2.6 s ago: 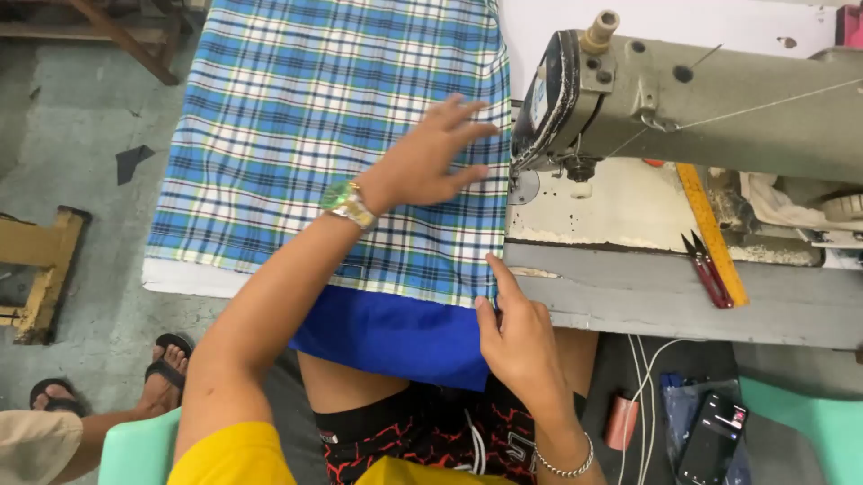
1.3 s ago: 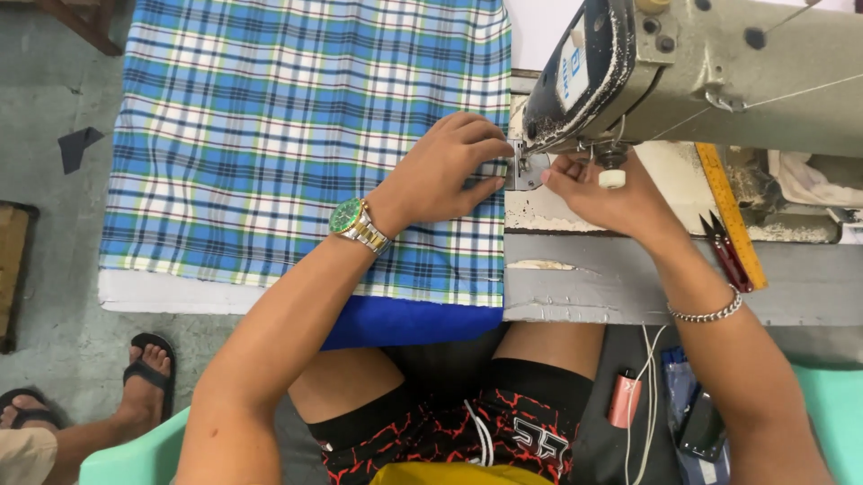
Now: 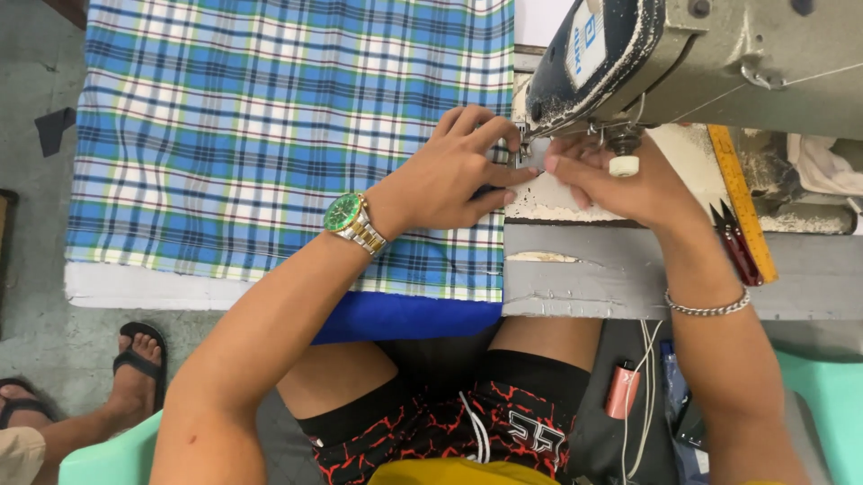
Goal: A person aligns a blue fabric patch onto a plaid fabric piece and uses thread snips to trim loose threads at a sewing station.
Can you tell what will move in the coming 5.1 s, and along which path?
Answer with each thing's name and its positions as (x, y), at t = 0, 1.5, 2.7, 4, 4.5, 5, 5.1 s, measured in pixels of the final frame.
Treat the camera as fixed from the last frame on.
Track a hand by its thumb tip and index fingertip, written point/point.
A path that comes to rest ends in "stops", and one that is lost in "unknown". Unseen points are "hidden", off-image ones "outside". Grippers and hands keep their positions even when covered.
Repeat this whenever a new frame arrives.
left hand: (512, 196)/(529, 178) (501, 178)/(512, 164) (503, 179)/(505, 168) (507, 190)/(522, 151) (508, 184)/(536, 149) (508, 185)/(526, 147) (505, 186)/(522, 147)
right hand: (552, 158)/(558, 152) (566, 132)/(565, 144) (531, 166)/(543, 184) (601, 148)/(613, 163) (560, 201)/(589, 217) (634, 131)/(622, 153) (624, 126)/(632, 140)

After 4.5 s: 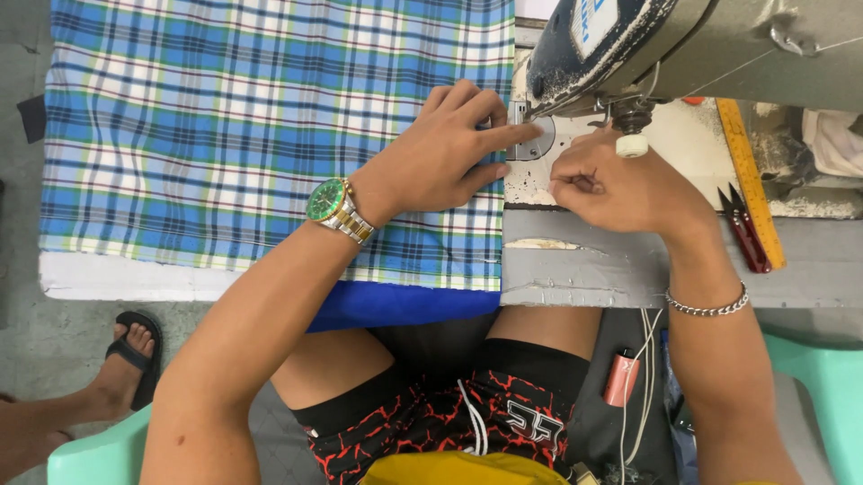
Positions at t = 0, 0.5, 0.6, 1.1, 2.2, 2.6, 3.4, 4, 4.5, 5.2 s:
blue plaid fabric: (276, 128) (277, 128) (275, 128) (272, 129) (279, 129) (275, 125) (227, 138) (194, 158) (246, 156) (241, 154)
solid blue fabric patch: (405, 306) (405, 306) (405, 306) (405, 306) (404, 308) (396, 330) (402, 345) (379, 356) (437, 340) (435, 329)
left hand: (508, 169)/(538, 131) (507, 169)/(527, 129) (504, 171)/(523, 129) (496, 165)/(508, 135) (498, 125)/(479, 36) (495, 137)/(475, 48) (495, 91)/(472, 38) (356, 275)/(379, 197) (385, 268)/(411, 178) (350, 259)/(364, 225)
right hand: (562, 186)/(592, 203) (640, 112)/(628, 135) (629, 107)/(638, 121) (590, 160)/(580, 142) (562, 174)/(568, 104) (488, 315)/(475, 257) (490, 292)/(502, 258) (500, 314)/(514, 254) (454, 304)/(464, 241) (460, 293)/(469, 240)

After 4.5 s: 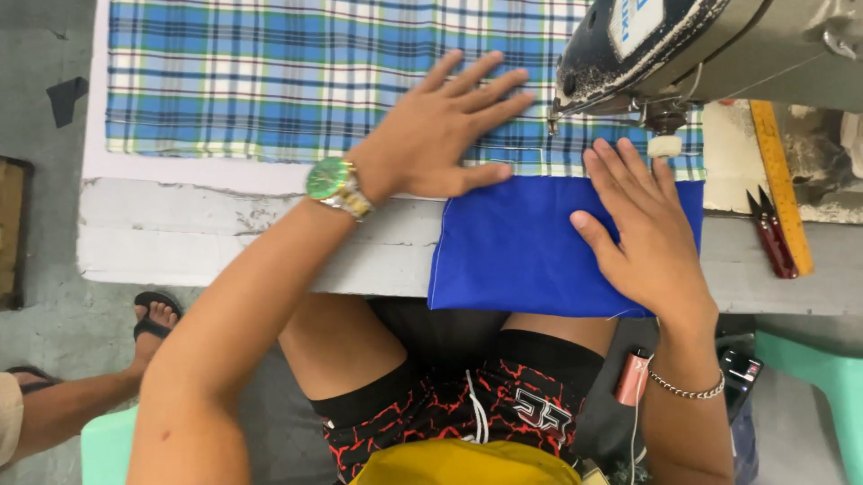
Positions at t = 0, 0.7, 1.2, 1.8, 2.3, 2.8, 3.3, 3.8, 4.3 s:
blue plaid fabric: (378, 65) (373, 63) (389, 71) (381, 62) (375, 65) (374, 66) (393, 53) outside (406, 14)
solid blue fabric patch: (566, 245) (563, 234) (572, 223) (582, 220) (582, 220) (583, 219) (589, 227) (582, 231) (582, 231)
left hand: (515, 176)/(534, 91) (473, 171)/(489, 136) (514, 149)/(518, 111) (520, 154)/(530, 94) (520, 154)/(526, 96) (520, 152)/(528, 95) (529, 147)/(537, 90) (528, 132)/(534, 92) (519, 137)/(527, 92)

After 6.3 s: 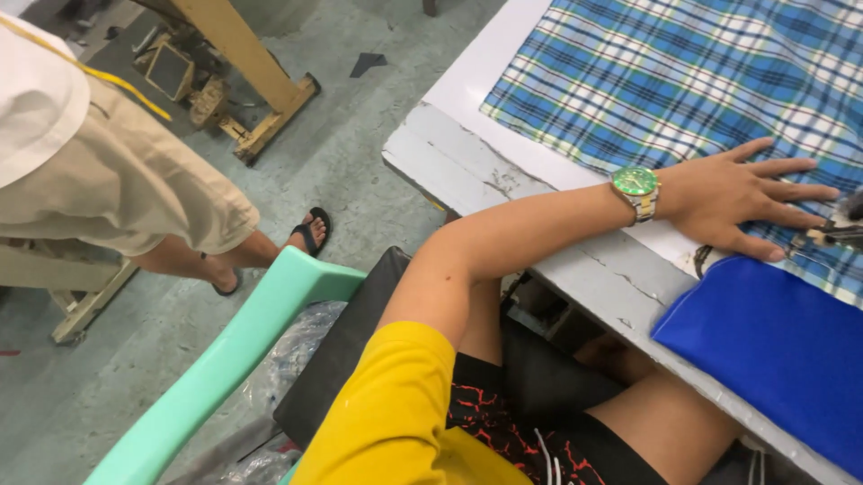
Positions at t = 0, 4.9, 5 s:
blue plaid fabric: (715, 94) (745, 108) (736, 105)
left hand: (776, 259)/(824, 224) (789, 247)/(827, 219) (785, 250)/(826, 221)

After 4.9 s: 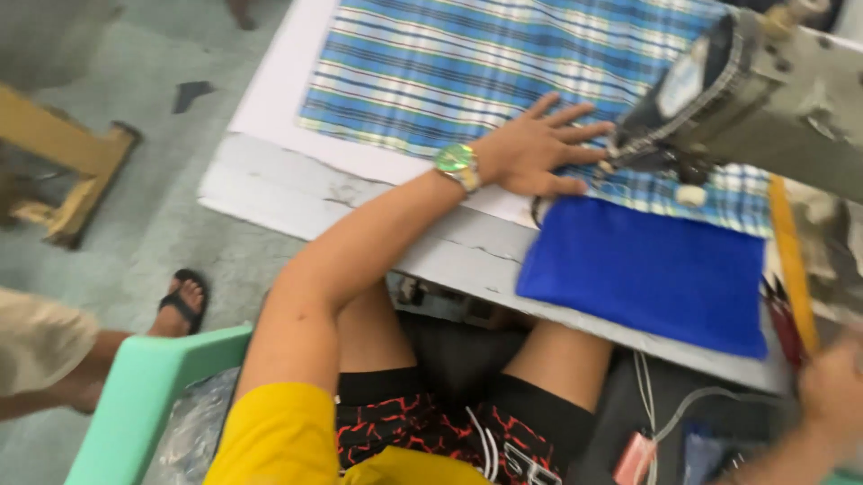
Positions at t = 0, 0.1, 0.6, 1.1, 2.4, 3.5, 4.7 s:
blue plaid fabric: (526, 74) (518, 73) (513, 87) (510, 91) (502, 97) stops
right hand: (824, 362)/(849, 339) (862, 324)/outside outside outside outside outside outside

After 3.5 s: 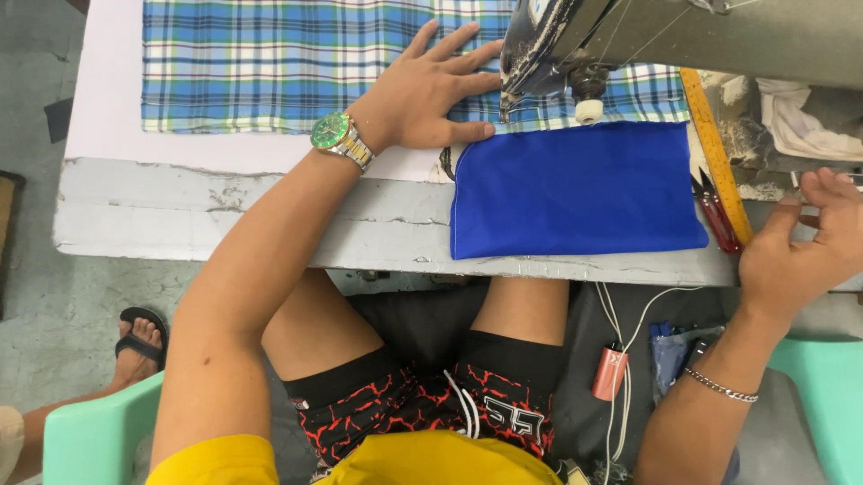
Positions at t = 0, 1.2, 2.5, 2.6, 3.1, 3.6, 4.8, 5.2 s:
blue plaid fabric: (378, 47) (378, 48) (373, 42) (369, 44) outside (387, 19) (370, 46) (369, 49)
left hand: (494, 134)/(504, 79) (495, 133)/(505, 80) (492, 137)/(506, 81) (490, 140)/(504, 83) (494, 116)/(515, 69) (496, 128)/(518, 77) (501, 120)/(508, 69) (498, 117)/(507, 67)
right hand: (800, 199)/(805, 180) (784, 200)/(830, 165) (776, 207)/(829, 168) (772, 210)/(825, 172) unknown

